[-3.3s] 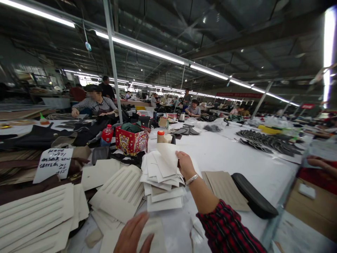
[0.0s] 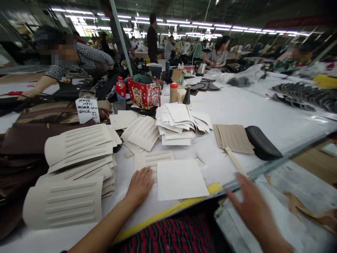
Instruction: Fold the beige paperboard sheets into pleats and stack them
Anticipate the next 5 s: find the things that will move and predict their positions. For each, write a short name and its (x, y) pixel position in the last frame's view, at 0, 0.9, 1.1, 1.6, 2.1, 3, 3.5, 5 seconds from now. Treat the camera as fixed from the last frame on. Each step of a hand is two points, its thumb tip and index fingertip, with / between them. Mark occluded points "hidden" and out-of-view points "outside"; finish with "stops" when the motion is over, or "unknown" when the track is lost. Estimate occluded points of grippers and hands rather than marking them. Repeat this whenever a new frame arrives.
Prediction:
beige sheet with white underside: (182, 179) (174, 211) (173, 201) (153, 180) (158, 170) (157, 171) (157, 171) (153, 173)
left hand: (152, 181)/(153, 171) (152, 189)/(155, 172) (149, 185)/(151, 190) (142, 185)/(145, 175) (148, 177)/(146, 171) (148, 177)/(145, 172) (144, 182)/(141, 172) (175, 192)/(179, 186)
right hand: (228, 198)/(236, 180) (167, 187)/(159, 184) (173, 176)/(170, 175) (168, 186)/(163, 179) (175, 175)/(180, 179) (177, 178)/(181, 180) (176, 178)/(181, 179) (175, 173)/(178, 175)

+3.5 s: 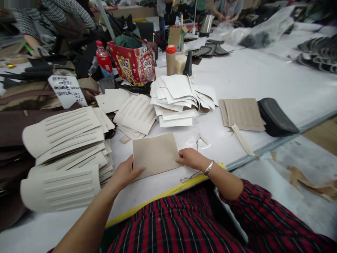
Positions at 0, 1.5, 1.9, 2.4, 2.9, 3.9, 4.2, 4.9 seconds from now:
left hand: (142, 167)/(139, 157) (176, 174)/(179, 169) (178, 165)/(178, 167) (177, 163)/(177, 159) (177, 164)/(178, 157) (128, 188)/(136, 178) (156, 172)/(157, 170) (149, 166)/(143, 164)
right hand: (177, 160)/(181, 161) (175, 156)/(178, 157) (177, 153)/(177, 152) (173, 141)/(174, 142) (172, 135)/(173, 135) (178, 175)/(169, 171) (164, 173)/(156, 170) (163, 163)/(163, 161)

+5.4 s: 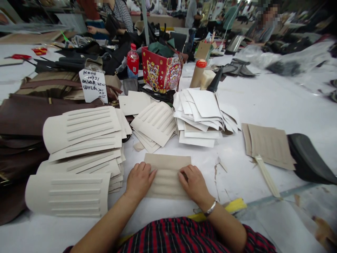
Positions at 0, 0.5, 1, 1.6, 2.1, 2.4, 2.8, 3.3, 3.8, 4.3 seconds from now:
beige sheet with white underside: (167, 176) (167, 176) (169, 176) (172, 177) (163, 177) (164, 176) (169, 178) (171, 179) (169, 183) (165, 182)
flat cream creasing tool: (267, 176) (267, 176) (267, 176) (267, 176) (267, 176) (267, 176) (267, 176) (267, 176) (215, 172) (166, 168)
left hand: (155, 170)/(152, 171) (157, 165)/(155, 164) (166, 167)/(166, 159) (161, 168)/(159, 155) (153, 167)/(158, 159) (155, 166)/(158, 157) (159, 182)/(158, 165) (159, 185)/(160, 171) (165, 196)/(159, 177) (159, 204)/(152, 181)
right hand: (181, 174)/(180, 173) (179, 168)/(180, 166) (175, 164)/(174, 160) (195, 179)/(189, 167) (167, 182)/(163, 169) (167, 182)/(163, 169) (181, 174)/(179, 161) (205, 203)/(206, 186) unknown

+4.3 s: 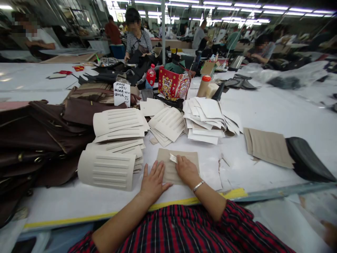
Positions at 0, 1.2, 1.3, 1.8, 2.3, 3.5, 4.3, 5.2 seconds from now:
beige sheet with white underside: (176, 167) (180, 168) (179, 168) (176, 170) (176, 168) (179, 173) stops
flat cream creasing tool: (176, 160) (208, 169) (210, 181) (177, 148) (186, 185) (206, 163) (191, 157) (171, 155)
left hand: (172, 184)/(166, 166) (180, 168)/(176, 154) (174, 163)/(173, 153) (159, 167)/(165, 159) (160, 166)/(165, 159) (180, 171)/(178, 158) (173, 167)/(176, 158) unknown
right hand: (177, 164)/(177, 159) (202, 160)/(201, 170) (208, 171)/(206, 182) (171, 146)/(170, 148) (178, 179)/(178, 185) (196, 161)/(195, 164) (183, 158)/(182, 160) (173, 160)/(176, 158)

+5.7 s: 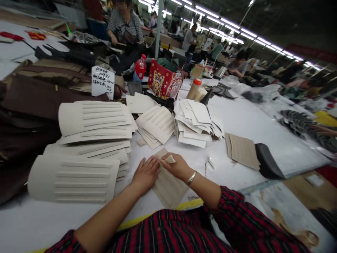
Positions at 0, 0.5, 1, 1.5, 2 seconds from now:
flat cream creasing tool: (169, 160) (171, 170) (183, 190) (184, 195) (176, 189)
left hand: (158, 171)/(160, 161) (152, 171)/(158, 161) (151, 169)/(157, 160) (148, 169)/(156, 161) (148, 169)/(156, 162)
right hand: (165, 165)/(164, 166) (165, 174)/(165, 176) (170, 186)/(170, 189) (169, 189)/(170, 194) (164, 189)/(164, 191)

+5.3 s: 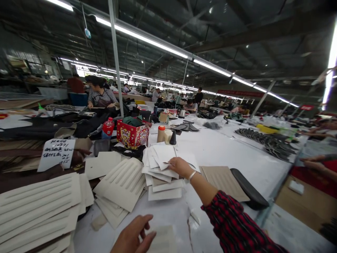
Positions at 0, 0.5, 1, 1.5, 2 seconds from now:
beige sheet with white underside: (165, 155) (165, 156) (157, 157) (164, 250) outside
right hand: (169, 168)/(167, 164) (166, 167)/(167, 166) (165, 169)/(167, 174) outside outside

